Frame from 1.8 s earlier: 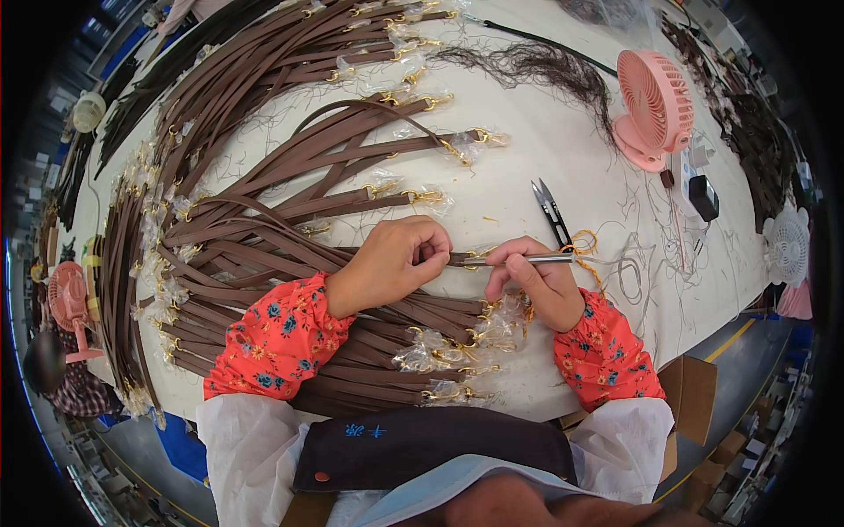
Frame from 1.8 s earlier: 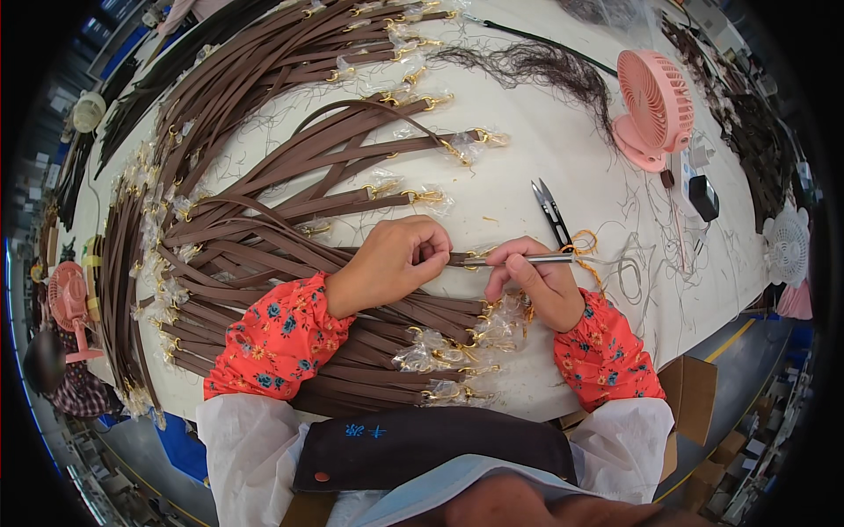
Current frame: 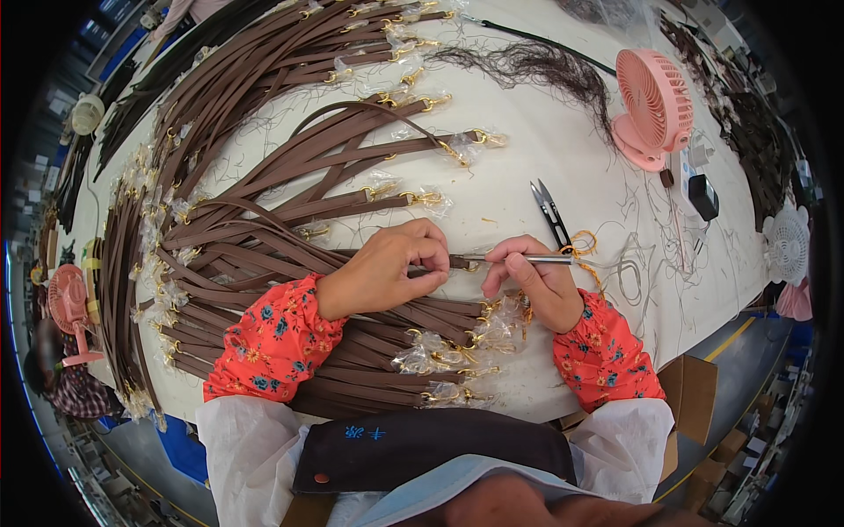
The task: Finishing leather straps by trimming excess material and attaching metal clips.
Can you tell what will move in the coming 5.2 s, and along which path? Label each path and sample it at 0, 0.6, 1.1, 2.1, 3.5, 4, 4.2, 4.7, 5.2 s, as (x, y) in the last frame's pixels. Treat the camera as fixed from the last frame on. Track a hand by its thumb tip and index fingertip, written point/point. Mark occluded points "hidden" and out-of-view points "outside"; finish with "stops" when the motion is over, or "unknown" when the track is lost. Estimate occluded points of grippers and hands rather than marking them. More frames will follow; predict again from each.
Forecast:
brown leather strap with gold clips: (346, 254) (311, 266) (324, 262) (324, 262) hidden hidden hidden hidden hidden
brown leather strap with gold clips: (323, 215) (323, 215) (310, 227) (333, 231) stops
left hand: (440, 280)/(439, 274) (425, 316)/(428, 310) (419, 255)/(429, 243) (440, 263)/(435, 255) (440, 281)/(435, 273) (441, 284)/(435, 274) (440, 287)/(432, 278) (442, 250)/(445, 241) (440, 257)/(444, 243)

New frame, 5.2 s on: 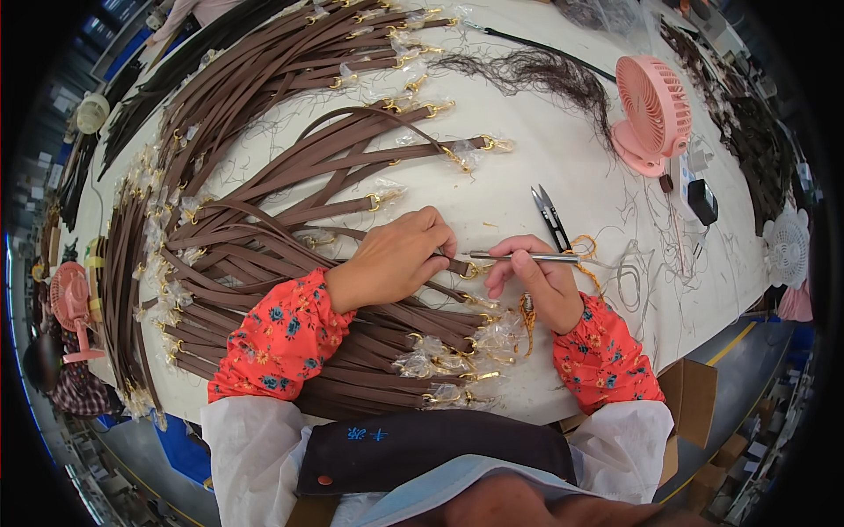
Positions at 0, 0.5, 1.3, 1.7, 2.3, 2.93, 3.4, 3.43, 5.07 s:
silver corded pen tool: (530, 257) (530, 261) (527, 260) (519, 246) (506, 260) (506, 261) (504, 261) (504, 261) (520, 262)
left hand: (442, 261)/(446, 248) (441, 274)/(438, 268) (431, 273)/(436, 258) (436, 251)/(448, 224) (438, 265)/(451, 258) (439, 266)/(440, 259) (435, 282)/(431, 276) (435, 283)/(431, 277) (432, 290)/(429, 287)
right hand: (517, 255)/(491, 254) (522, 259)/(494, 258) (522, 262)/(498, 255) (499, 265)/(497, 244) (489, 275)/(488, 261) (490, 276)/(488, 262) (489, 276)/(484, 260) (491, 275)/(485, 258) (507, 263)/(486, 265)

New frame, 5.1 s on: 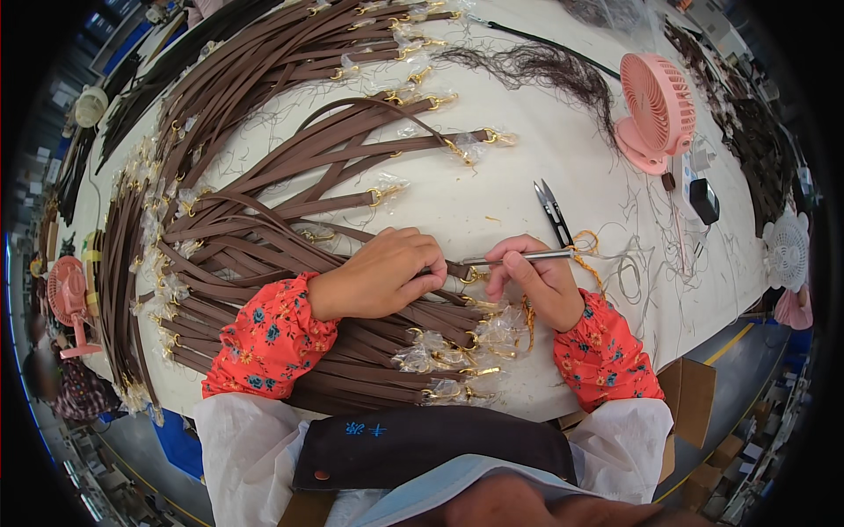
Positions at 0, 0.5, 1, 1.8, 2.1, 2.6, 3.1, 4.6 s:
silver corded pen tool: (522, 257) (523, 257) (523, 256) (524, 254) (525, 248) (533, 241) (530, 255) (527, 253)

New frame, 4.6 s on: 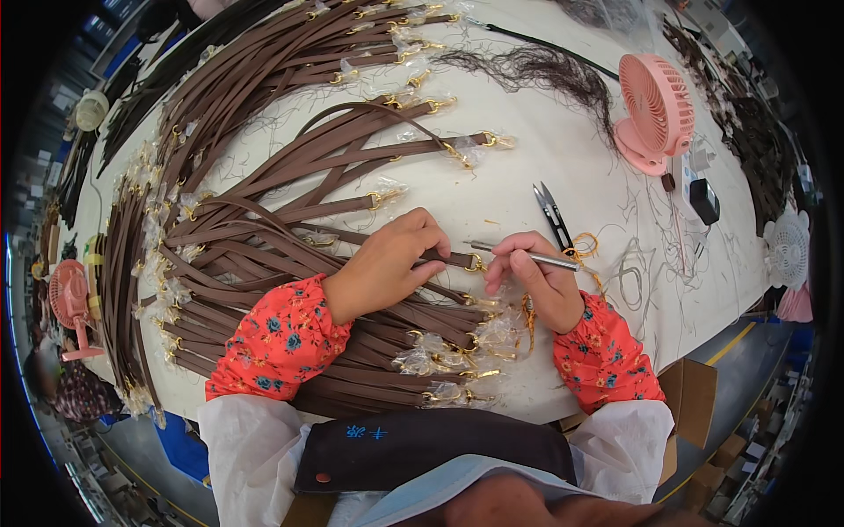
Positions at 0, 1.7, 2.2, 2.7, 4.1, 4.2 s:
brown leather strap with gold clips: (339, 233) (339, 232) (339, 231) (329, 260) hidden hidden
brown leather strap with gold clips: (307, 212) (307, 212) (307, 212) (307, 212) (345, 240) (344, 240)
left hand: (441, 273)/(440, 257) (446, 256)/(435, 250) (445, 255)/(435, 250) (439, 280)/(436, 274) (448, 271)/(454, 249) (448, 270)/(455, 249)
right hand: (517, 257)/(495, 252) (512, 258)/(490, 261) (511, 258)/(491, 260) (509, 265)/(499, 259) (514, 259)/(499, 230) (515, 257)/(501, 228)

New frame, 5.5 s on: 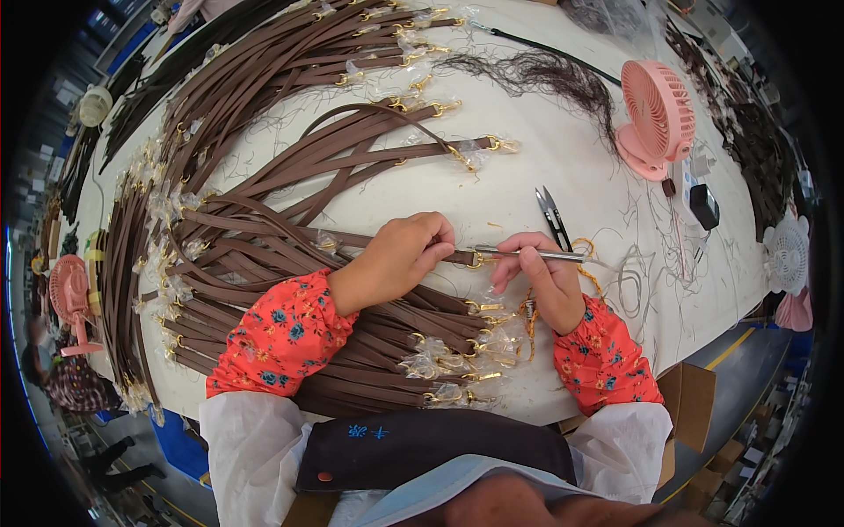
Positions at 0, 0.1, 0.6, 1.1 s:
left hand: (447, 249)/(444, 242) (446, 247)/(442, 242) (447, 252)/(441, 247) (449, 278)/(445, 269)

